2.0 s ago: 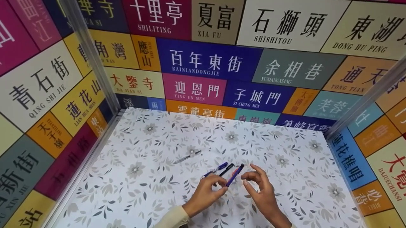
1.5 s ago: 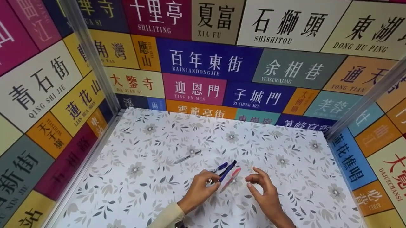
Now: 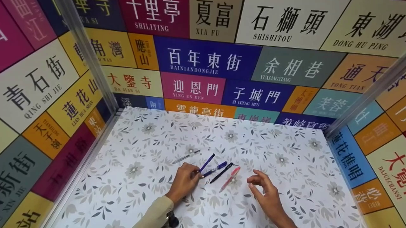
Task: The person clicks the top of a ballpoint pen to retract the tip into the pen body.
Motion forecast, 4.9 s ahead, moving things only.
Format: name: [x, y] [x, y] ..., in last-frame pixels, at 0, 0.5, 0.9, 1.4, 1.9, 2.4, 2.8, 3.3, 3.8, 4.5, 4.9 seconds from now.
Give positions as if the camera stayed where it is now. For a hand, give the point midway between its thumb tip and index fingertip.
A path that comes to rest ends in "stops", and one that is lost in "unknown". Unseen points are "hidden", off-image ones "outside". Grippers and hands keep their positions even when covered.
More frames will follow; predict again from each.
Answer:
left hand: [204, 170] [201, 168] [200, 168] [200, 167] [205, 165] [212, 169] [216, 170] [219, 168] stops
right hand: [254, 174] [254, 174] [254, 174] [254, 174] [254, 178] [255, 181] [257, 183] stops

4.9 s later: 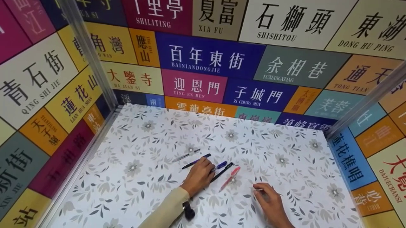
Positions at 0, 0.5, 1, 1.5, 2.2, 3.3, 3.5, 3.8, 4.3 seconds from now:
blue pen with clear barrel: [215, 168] [215, 169] [214, 169] [213, 170] [219, 174] [227, 181] [229, 182] [231, 184] [232, 184]
left hand: [219, 166] [218, 166] [217, 167] [216, 169] [221, 172] [230, 179] [232, 180] stops

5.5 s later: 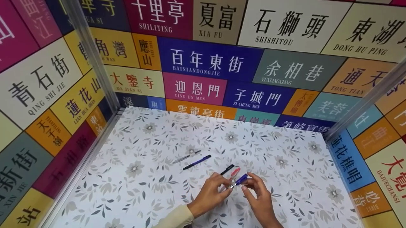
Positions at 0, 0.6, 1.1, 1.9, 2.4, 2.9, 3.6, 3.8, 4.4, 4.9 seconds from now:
blue pen with clear barrel: [233, 185] [235, 186] [236, 187] [237, 188] [236, 188] [236, 187] [232, 185] [231, 185] [221, 183] [213, 180]
left hand: [237, 184] [238, 186] [241, 187] [242, 186] [241, 187] [241, 186] [237, 183] [235, 183] [225, 180] [217, 178]

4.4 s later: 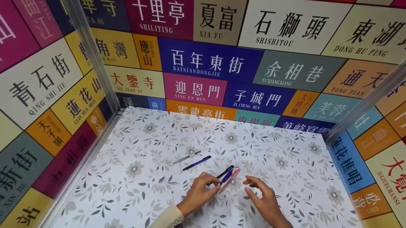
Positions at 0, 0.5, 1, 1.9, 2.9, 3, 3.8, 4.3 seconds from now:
blue pen with clear barrel: [221, 184] [213, 180] [206, 178] [198, 177] stops
left hand: [225, 181] [217, 178] [210, 177] [202, 175] [200, 174] [200, 174] [200, 175] [203, 174]

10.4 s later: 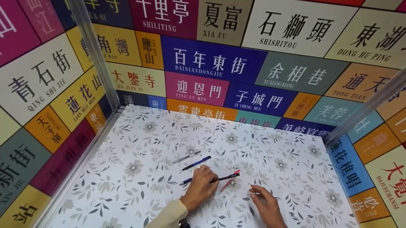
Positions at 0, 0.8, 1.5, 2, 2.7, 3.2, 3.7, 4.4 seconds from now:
black ballpoint pen: [223, 179] [230, 182] [234, 185] [235, 186] [235, 188] stops
left hand: [222, 177] [228, 181] [231, 184] [233, 186] [234, 190] [235, 192] stops
right hand: [254, 186] [253, 183] [253, 182] [253, 181] [249, 179] [248, 178] [245, 178] [244, 179]

